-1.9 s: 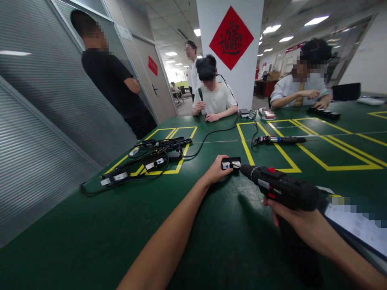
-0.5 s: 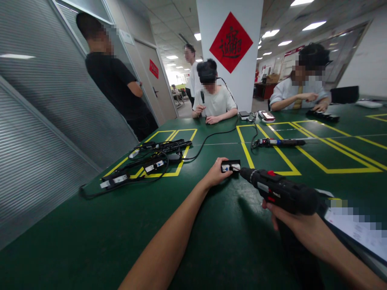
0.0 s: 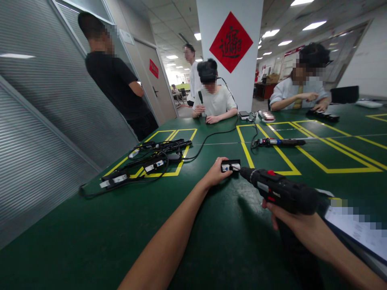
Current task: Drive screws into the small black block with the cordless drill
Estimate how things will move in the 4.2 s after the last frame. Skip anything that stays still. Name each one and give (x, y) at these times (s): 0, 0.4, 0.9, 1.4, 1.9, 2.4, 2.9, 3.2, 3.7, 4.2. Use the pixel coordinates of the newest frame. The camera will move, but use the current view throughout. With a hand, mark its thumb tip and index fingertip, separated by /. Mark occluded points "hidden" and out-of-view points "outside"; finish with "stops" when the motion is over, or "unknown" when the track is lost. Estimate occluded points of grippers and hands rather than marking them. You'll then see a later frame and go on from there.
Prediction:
right hand: (270, 201)/(267, 210) (269, 202)/(266, 210) (269, 202)/(268, 212) (269, 203)/(275, 224) (269, 204)/(266, 210) (269, 205)/(270, 221) (270, 207)/(278, 230) (269, 207)/(268, 217) (269, 207)/(275, 228) (268, 209)/(275, 228)

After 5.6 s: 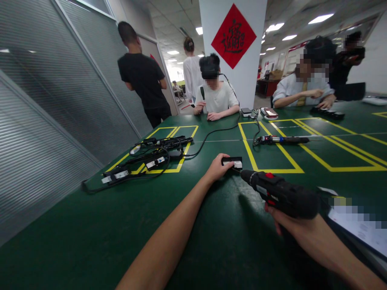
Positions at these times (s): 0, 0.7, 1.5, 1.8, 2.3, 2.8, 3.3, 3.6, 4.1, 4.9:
right hand: (269, 206)/(274, 221) (269, 207)/(272, 218) (271, 207)/(276, 224) (270, 207)/(279, 229) (270, 206)/(274, 221) (270, 205)/(281, 230) (271, 207)/(281, 230) (270, 207)/(277, 226) (270, 207)/(276, 224) (270, 208)/(282, 229)

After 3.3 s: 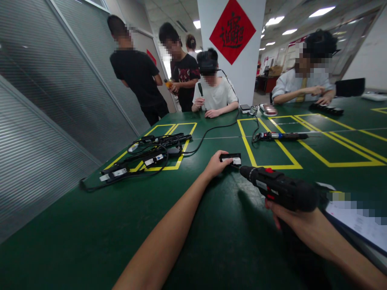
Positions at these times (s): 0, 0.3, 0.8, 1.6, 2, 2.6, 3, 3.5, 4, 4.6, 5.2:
right hand: (269, 203)/(279, 225) (269, 202)/(275, 221) (268, 203)/(274, 219) (268, 203)/(280, 224) (268, 204)/(273, 218) (267, 202)/(279, 224) (267, 203)/(276, 221) (268, 202)/(276, 221) (267, 202)/(279, 225) stops

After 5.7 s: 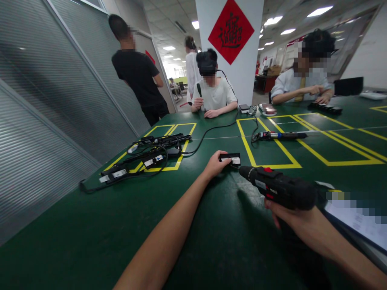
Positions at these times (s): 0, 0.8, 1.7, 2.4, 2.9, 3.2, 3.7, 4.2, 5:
right hand: (267, 202)/(277, 221) (267, 205)/(272, 223) (270, 203)/(268, 205) (271, 202)/(268, 204) (270, 204)/(269, 207) (271, 204)/(269, 207) (269, 206)/(281, 225) (269, 204)/(274, 216) (269, 205)/(267, 206)

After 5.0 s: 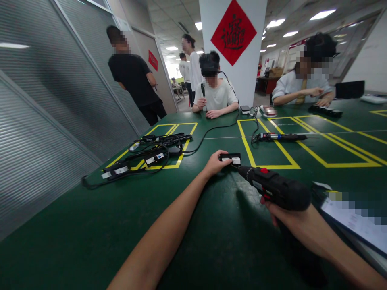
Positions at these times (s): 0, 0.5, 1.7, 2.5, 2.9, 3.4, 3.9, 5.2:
right hand: (266, 203)/(265, 205) (266, 202)/(265, 203) (266, 202)/(264, 203) (267, 201)/(265, 201) (266, 200)/(267, 206) (266, 201)/(265, 204) (265, 202)/(265, 206) (265, 201)/(272, 216)

